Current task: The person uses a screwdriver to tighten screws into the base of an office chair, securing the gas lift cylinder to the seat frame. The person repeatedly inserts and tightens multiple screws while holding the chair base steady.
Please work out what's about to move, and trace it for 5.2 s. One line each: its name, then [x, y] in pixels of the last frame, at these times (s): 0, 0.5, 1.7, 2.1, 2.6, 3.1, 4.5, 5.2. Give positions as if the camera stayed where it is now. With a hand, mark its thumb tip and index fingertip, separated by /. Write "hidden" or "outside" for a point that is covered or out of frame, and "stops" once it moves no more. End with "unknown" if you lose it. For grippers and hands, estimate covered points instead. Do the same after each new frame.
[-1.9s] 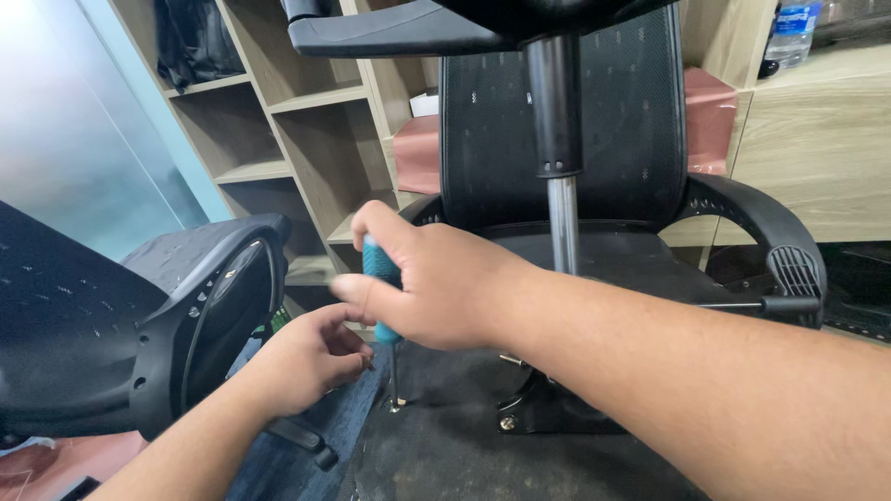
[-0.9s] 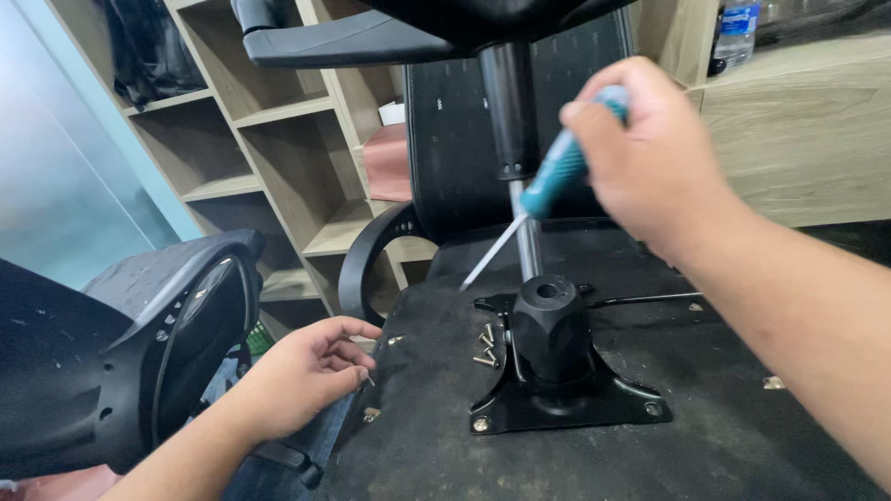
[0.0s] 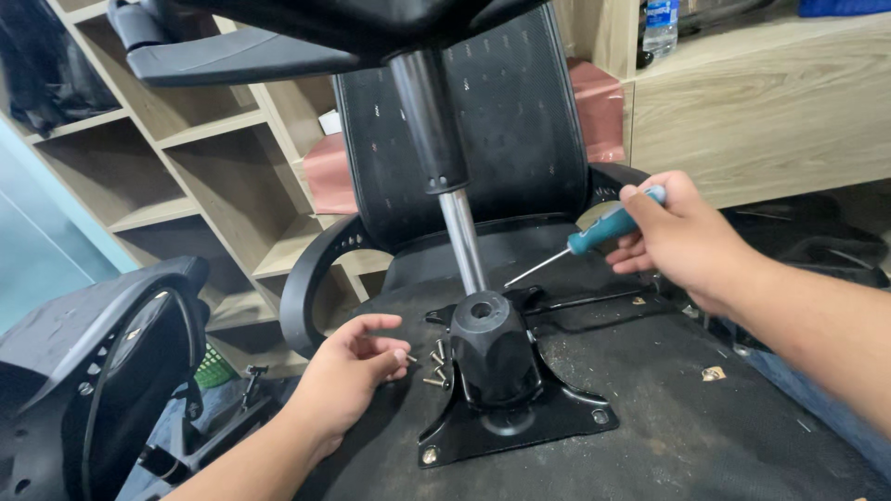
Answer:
teal-handled screwdriver: [585, 241] [558, 262] [546, 261] [559, 264] [552, 261] [552, 264] [579, 232] [583, 229]
small metal screw: [411, 359] [403, 360] [403, 355] [401, 357] [402, 356] [404, 357] [511, 279] [533, 280]
left hand: [400, 357]/[400, 326] [393, 352]/[386, 325] [392, 351]/[381, 320] [388, 352]/[381, 321] [388, 351]/[379, 320] [389, 351]/[381, 322] [502, 276]/[496, 241] [523, 286]/[508, 208]
right hand: [626, 194]/[631, 202] [587, 217]/[603, 220] [571, 222]/[591, 221] [584, 227]/[605, 224] [580, 224]/[601, 222] [576, 226]/[597, 226] [617, 198]/[628, 205] [628, 196]/[636, 204]

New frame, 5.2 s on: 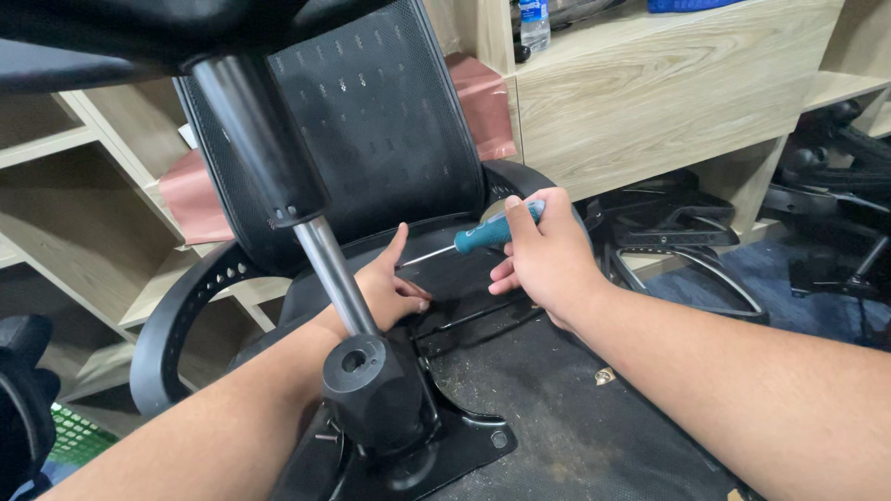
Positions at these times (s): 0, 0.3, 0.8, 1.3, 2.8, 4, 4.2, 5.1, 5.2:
teal-handled screwdriver: [471, 241] [473, 239] [477, 232] [468, 240] [427, 238] [399, 249] stops
left hand: [422, 306]/[397, 222] [424, 310]/[386, 231] [382, 305]/[362, 251] [305, 321]/[323, 318] [232, 349]/[294, 352] [247, 326]/[295, 340] [246, 337]/[312, 357] [237, 371]/[305, 397] [234, 371]/[304, 398]
right hand: [509, 203]/[521, 209] [511, 202]/[525, 209] [506, 194]/[522, 202] [475, 194]/[489, 198] [407, 189]/[432, 188] [363, 205]/[377, 196] [365, 203]/[379, 190] [372, 203]/[386, 193] [371, 191]/[381, 192]

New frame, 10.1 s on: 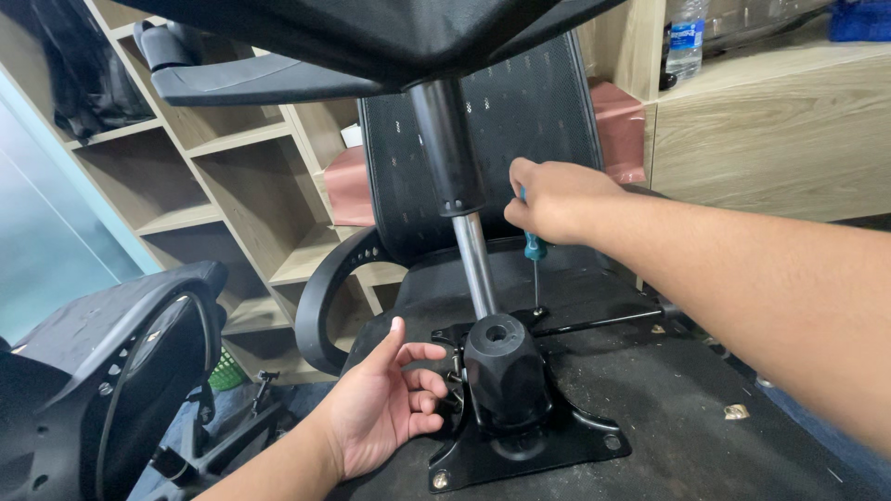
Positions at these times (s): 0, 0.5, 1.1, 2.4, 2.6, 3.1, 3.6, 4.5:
right hand: [515, 207]/[526, 194] [510, 192]/[527, 194] [498, 204]/[501, 204] [534, 199]/[544, 198] [519, 210]/[524, 193] [504, 198]/[524, 193] [517, 209]/[519, 191] [491, 184]/[507, 213]

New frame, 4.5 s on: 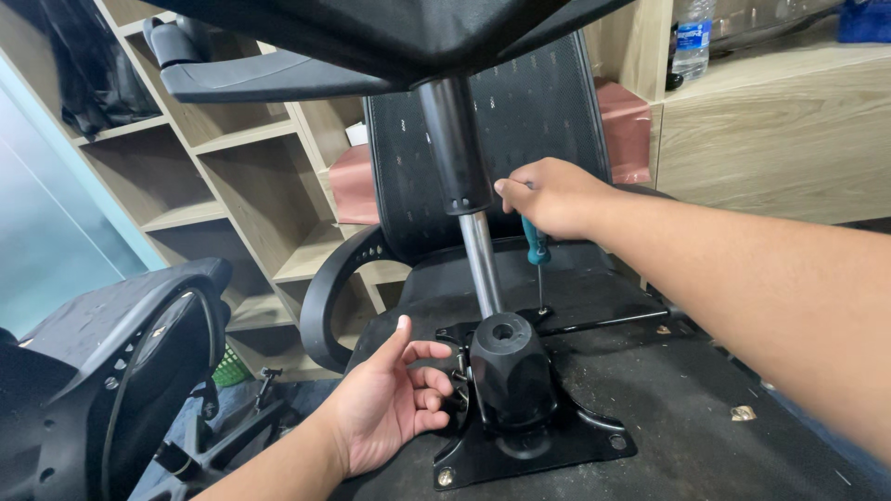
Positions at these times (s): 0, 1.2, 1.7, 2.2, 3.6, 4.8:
teal-handled screwdriver: [537, 249] [538, 247] [535, 245] [537, 254] [529, 199] [542, 247]
left hand: [399, 318]/[443, 354] [399, 319]/[442, 355] [528, 275]/[526, 291] outside [543, 188]/[570, 243] [501, 220]/[535, 284]
right hand: [495, 184]/[511, 213] [517, 210]/[526, 194] [512, 206]/[517, 193] [511, 212]/[511, 192] [510, 211]/[524, 192] [521, 195]/[530, 195]

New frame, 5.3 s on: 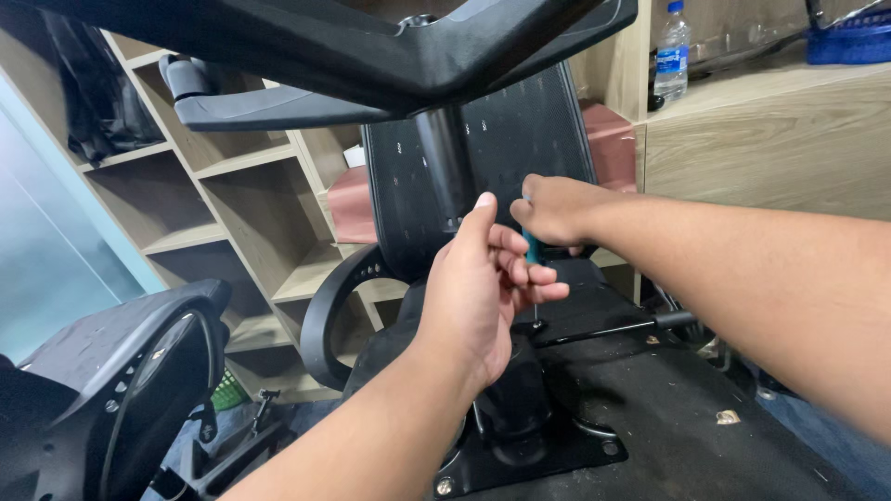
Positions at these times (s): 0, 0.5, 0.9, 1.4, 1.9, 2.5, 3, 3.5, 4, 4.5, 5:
left hand: [480, 199]/[513, 247] [484, 235]/[524, 298] [450, 318]/[461, 370] [414, 334]/[434, 376] [413, 334]/[439, 372] stops
right hand: [518, 208]/[532, 208] [531, 214]/[551, 203] [515, 227]/[533, 211] [507, 222]/[524, 212] [496, 221]/[516, 209] [527, 204]/[539, 203] [516, 214]/[530, 210] [526, 213]/[544, 205] [514, 215]/[529, 213] [523, 213]/[540, 209] [492, 216]/[522, 219]

